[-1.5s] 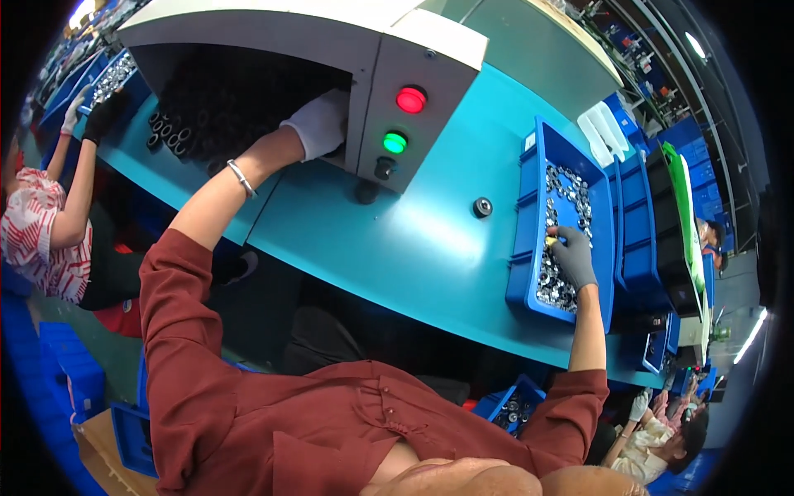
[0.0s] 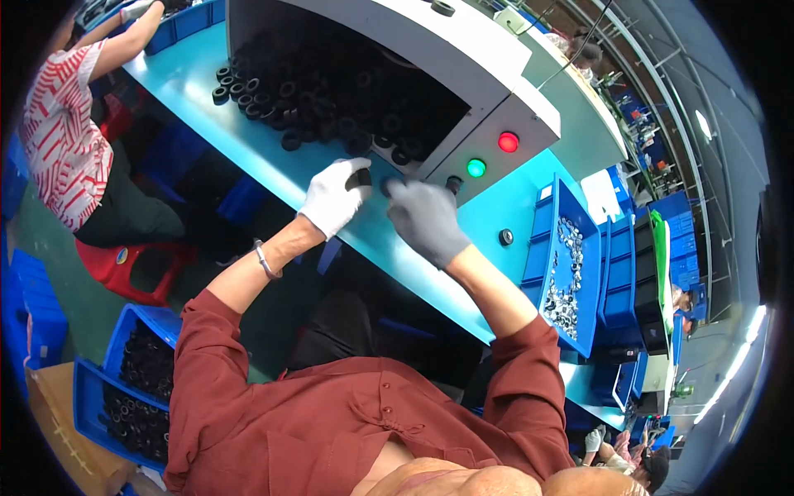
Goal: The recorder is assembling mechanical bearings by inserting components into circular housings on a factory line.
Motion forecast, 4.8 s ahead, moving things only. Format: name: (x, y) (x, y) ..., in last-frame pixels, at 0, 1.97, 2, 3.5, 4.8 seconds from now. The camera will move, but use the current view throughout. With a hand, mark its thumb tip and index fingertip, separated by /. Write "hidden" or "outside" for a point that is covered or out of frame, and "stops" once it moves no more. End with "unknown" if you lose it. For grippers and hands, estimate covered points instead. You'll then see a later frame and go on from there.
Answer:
chrome wheel hub: hidden hidden hidden (476, 287) (489, 305)
left hand: (363, 188)/(365, 156) (426, 67)/(425, 57) (429, 67)/(428, 57) (403, 127)/(397, 115) (463, 291)/(470, 293)
right hand: (398, 201)/(396, 189) (404, 285)/(403, 272) (406, 286)/(404, 272) (475, 295)/(469, 276) (494, 310)/(489, 294)

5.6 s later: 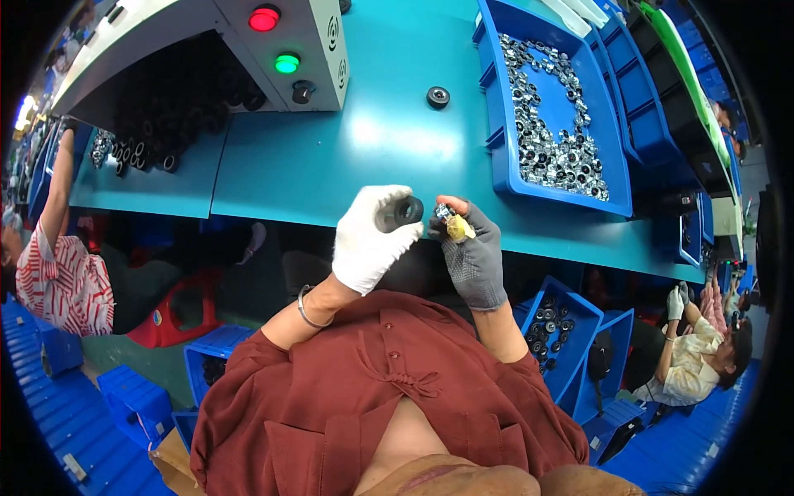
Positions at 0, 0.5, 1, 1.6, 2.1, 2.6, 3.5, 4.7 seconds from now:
black rubber tire: (406, 211) (407, 212) (426, 215) (413, 241) (424, 256) (423, 240) (428, 215) (428, 216)
chrome wheel hub: (444, 213) (445, 217) (434, 218) (417, 246) (425, 261) (425, 246) hidden hidden
left hand: (415, 231)/(402, 190) (419, 232)/(392, 177) (409, 220)/(423, 211) (406, 247)/(418, 232) (429, 270)/(430, 252) (426, 247)/(423, 232) (426, 219)/(425, 198) (428, 227)/(431, 205)
right hand: (450, 219)/(438, 200) (455, 222)/(440, 203) (431, 229)/(436, 201) (420, 265)/(421, 231) (434, 273)/(430, 241) (440, 252)/(436, 221) (445, 231)/(450, 205) (456, 224)/(447, 205)

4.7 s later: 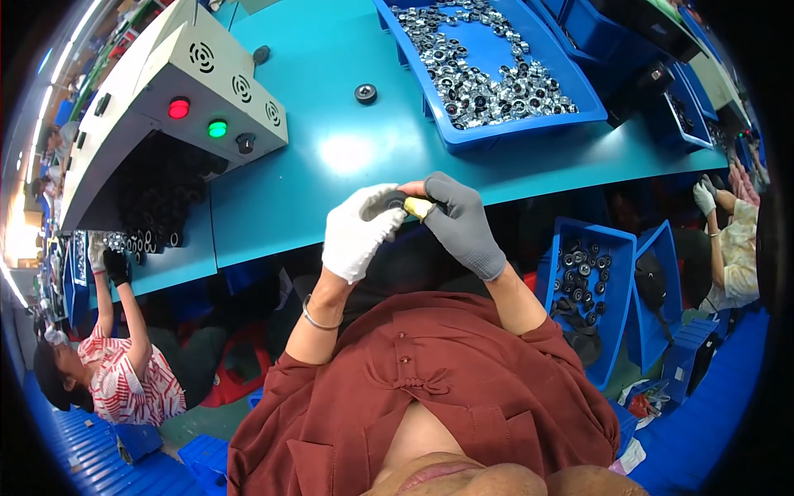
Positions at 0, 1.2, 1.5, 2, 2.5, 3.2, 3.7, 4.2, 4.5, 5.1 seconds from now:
black rubber tire: (393, 205) (394, 209) (389, 206) (397, 207) (399, 208) (419, 209) (412, 214) (406, 208) (412, 200) (410, 200)
left hand: (398, 214)/(396, 193) (398, 208)/(395, 204) (387, 206)/(392, 201) (389, 204)/(392, 192) (393, 208)/(395, 207) (404, 217)/(407, 206) (420, 222)/(414, 211) (381, 198)/(412, 196) (395, 199)/(408, 194) (404, 216)/(395, 192)
right hand: (420, 201)/(406, 187) (420, 209)/(405, 192) (413, 205)/(397, 190) (419, 208)/(405, 191) (423, 212)/(406, 194) (417, 227)/(412, 191) (423, 224)/(403, 197) (419, 224)/(396, 191) (415, 214)/(403, 175) (418, 197)/(401, 191)

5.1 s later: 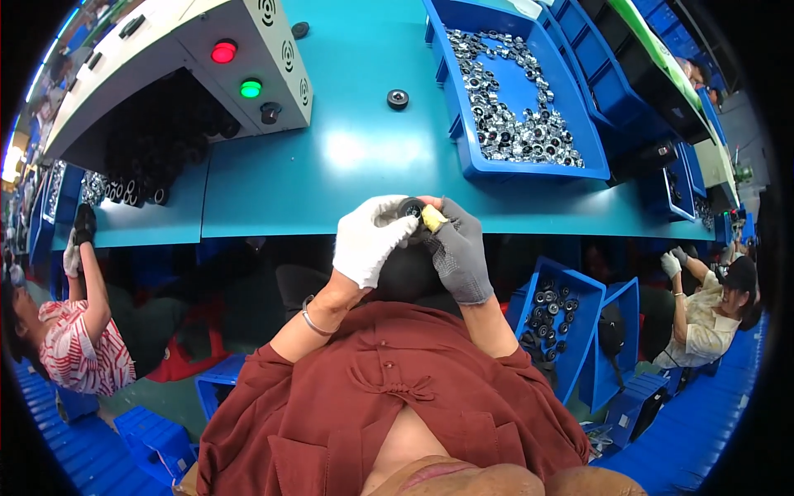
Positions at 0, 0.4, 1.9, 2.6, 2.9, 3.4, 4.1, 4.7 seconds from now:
black rubber tire: (412, 212) (403, 215) hidden hidden (401, 125) stops
chrome wheel hub: (412, 213) hidden hidden hidden (401, 123) stops
left hand: (410, 227)/(406, 201) (413, 230)/(406, 214) (334, 209)/(345, 199) unknown
right hand: (431, 212)/(415, 202) (417, 217)/(413, 208) (404, 136)/(405, 121) (668, 350)/(734, 306) (680, 382)/(743, 343) unknown

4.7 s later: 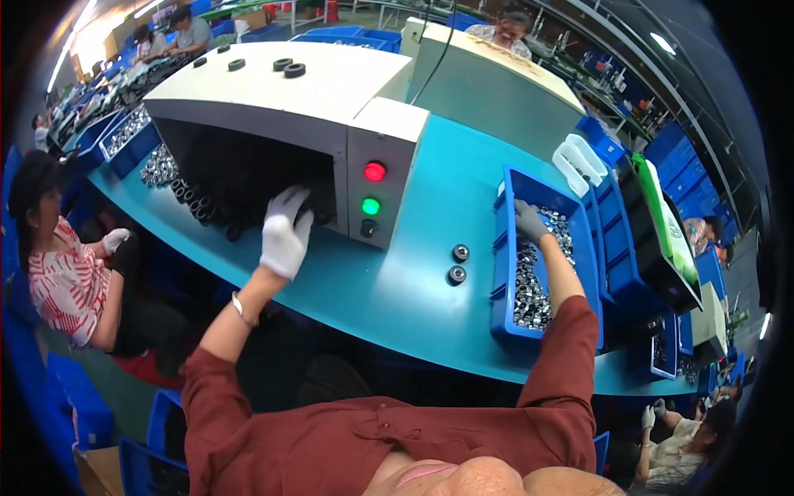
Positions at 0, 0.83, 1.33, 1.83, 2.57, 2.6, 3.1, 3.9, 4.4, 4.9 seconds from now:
black rubber tire: hidden hidden hidden hidden hidden hidden (322, 180) (356, 259) (419, 294) (439, 310)
chrome wheel hub: hidden hidden hidden hidden hidden hidden hidden (537, 359) (508, 360) (485, 360)
blue tray of chrome hubs: (546, 260) (550, 268) (553, 277) (546, 272) stops
left hand: (308, 213)/(306, 192) (345, 181)/(341, 161) (327, 202)/(331, 189) (318, 224)/(326, 208) (324, 213)/(322, 188) (324, 214)/(321, 188) (326, 183)/(324, 169) (341, 267)/(361, 241) (404, 300)/(425, 275) (427, 322)/(446, 289)
right hand: (504, 211)/(503, 202) (536, 342)/(544, 327) (525, 348)/(535, 333) (514, 206)/(514, 194) (526, 283)/(518, 270) (527, 285)/(521, 271) (532, 285)/(532, 280) (535, 370)/(541, 337) outside outside

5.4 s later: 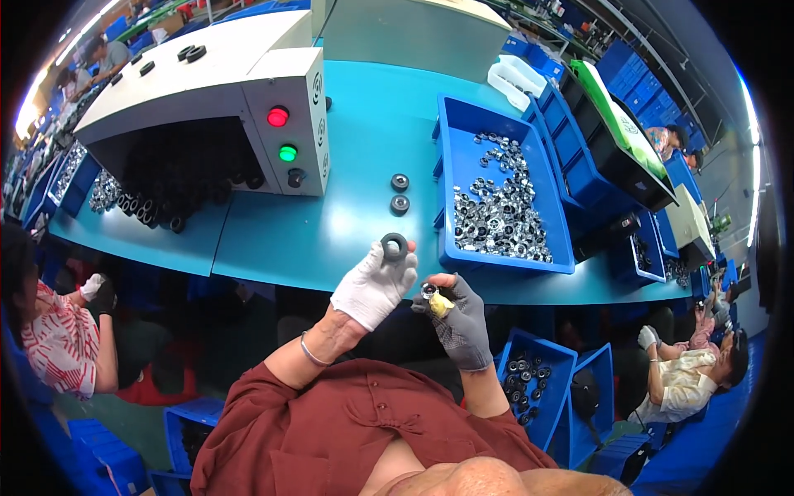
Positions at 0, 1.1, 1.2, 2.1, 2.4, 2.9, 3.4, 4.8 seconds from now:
black rubber tire: (393, 247) (399, 260) (399, 261) (413, 268) (407, 269) (408, 274) (399, 261) (397, 269)
chrome wheel hub: (429, 293) (429, 282) (430, 280) (419, 275) (413, 274) hidden hidden hidden
left hand: (373, 244)/(398, 242) (376, 256)/(400, 241) (377, 257)/(399, 243) (410, 272)/(413, 264) (411, 269)/(411, 266) (411, 276)/(411, 269) (403, 261)/(403, 256) (401, 274)/(399, 261)
right hand: (436, 299)/(431, 283) (435, 292)/(433, 271) (435, 290)/(434, 269) (427, 284)/(427, 267) (422, 289)/(423, 258) (414, 285)/(419, 270) (416, 275)/(413, 256) (419, 277)/(411, 255)

